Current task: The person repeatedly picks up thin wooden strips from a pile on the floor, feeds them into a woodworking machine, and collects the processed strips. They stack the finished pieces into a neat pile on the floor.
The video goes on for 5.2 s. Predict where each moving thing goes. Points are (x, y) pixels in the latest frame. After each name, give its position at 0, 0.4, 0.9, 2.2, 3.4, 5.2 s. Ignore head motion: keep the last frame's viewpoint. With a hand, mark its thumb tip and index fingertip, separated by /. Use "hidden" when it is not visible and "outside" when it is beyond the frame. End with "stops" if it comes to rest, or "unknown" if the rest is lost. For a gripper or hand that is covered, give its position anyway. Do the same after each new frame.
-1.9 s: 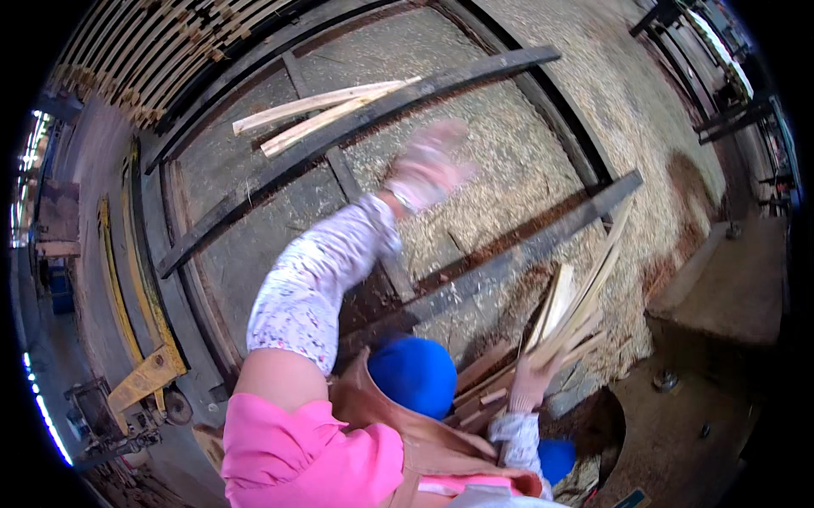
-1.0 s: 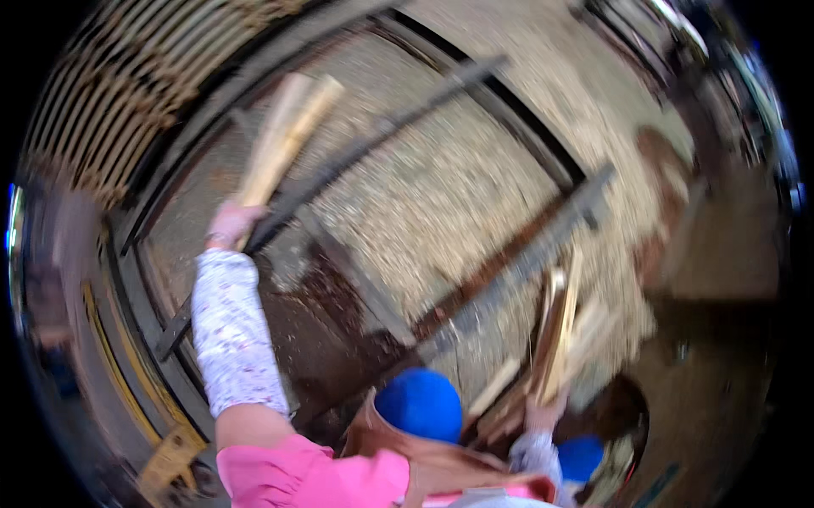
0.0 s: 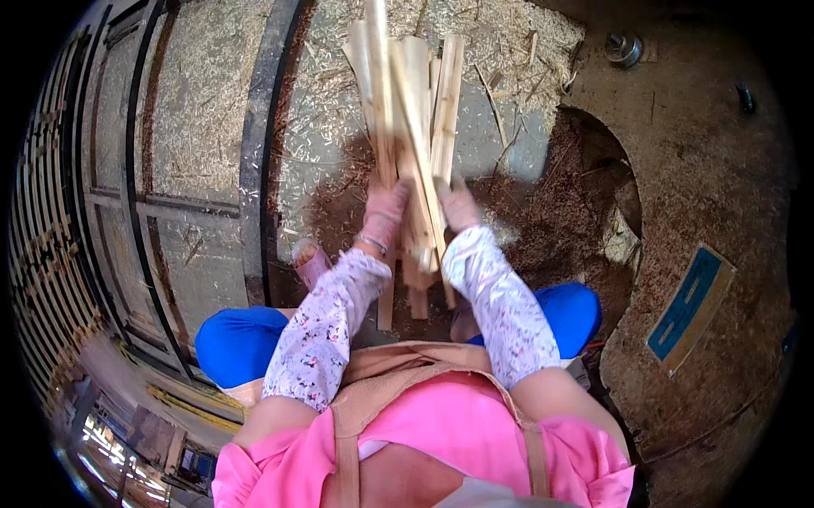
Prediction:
bundle of wooden strips: (417, 159) (409, 197) (417, 176) hidden hidden hidden
left hand: (409, 184)/(385, 178) (381, 238)/(379, 223) (405, 223)/(407, 207) unknown
right hand: (435, 193)/(447, 179) (465, 214)/(441, 222) (453, 198)/(427, 193) unknown

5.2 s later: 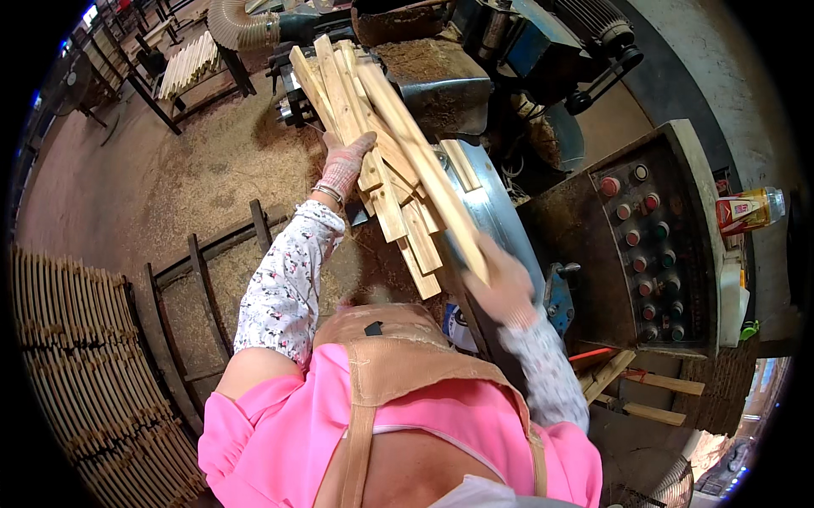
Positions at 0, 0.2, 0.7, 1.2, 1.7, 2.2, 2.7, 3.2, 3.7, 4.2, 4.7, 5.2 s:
bundle of wooden strips: (369, 159) (378, 151) (384, 151) (384, 146) (351, 172) (374, 162) (375, 160) (374, 157) (368, 154) stops
thin wooden strip: (426, 165) (508, 299) (480, 208) hidden hidden hidden hidden hidden hidden hidden hidden hidden
thin wooden strip: hidden hidden hidden (350, 193) (447, 286) (456, 152) (456, 152) hidden hidden hidden hidden hidden
thin wooden strip: hidden hidden hidden hidden hidden (476, 159) (492, 229) (467, 154) (467, 154) hidden hidden hidden
thin wooden strip: hidden hidden hidden hidden hidden (404, 144) (405, 141) (405, 137) (503, 284) (473, 189) (473, 189) hidden
thin wooden strip: hidden hidden hidden hidden hidden hidden hidden hidden hidden (397, 145) (404, 192) (476, 199)
left hand: (374, 137)/(336, 135) (375, 135)/(347, 131) (392, 140)/(335, 136) (395, 142)/(341, 135) (355, 159)/(340, 157) (368, 149)/(361, 148) (366, 147)/(356, 145) (370, 148)/(354, 143) (366, 147)/(356, 143) stops
right hand: (471, 272)/(477, 231) (524, 387)/(536, 365) (480, 188)/(478, 176) (470, 189)/(467, 198) (516, 333)/(536, 310) (497, 262)/(509, 244) (515, 319)/(522, 307) (454, 195)/(456, 190) (519, 362)/(526, 357) (421, 222)/(435, 211) (435, 261)/(438, 241) (494, 268)/(498, 262)

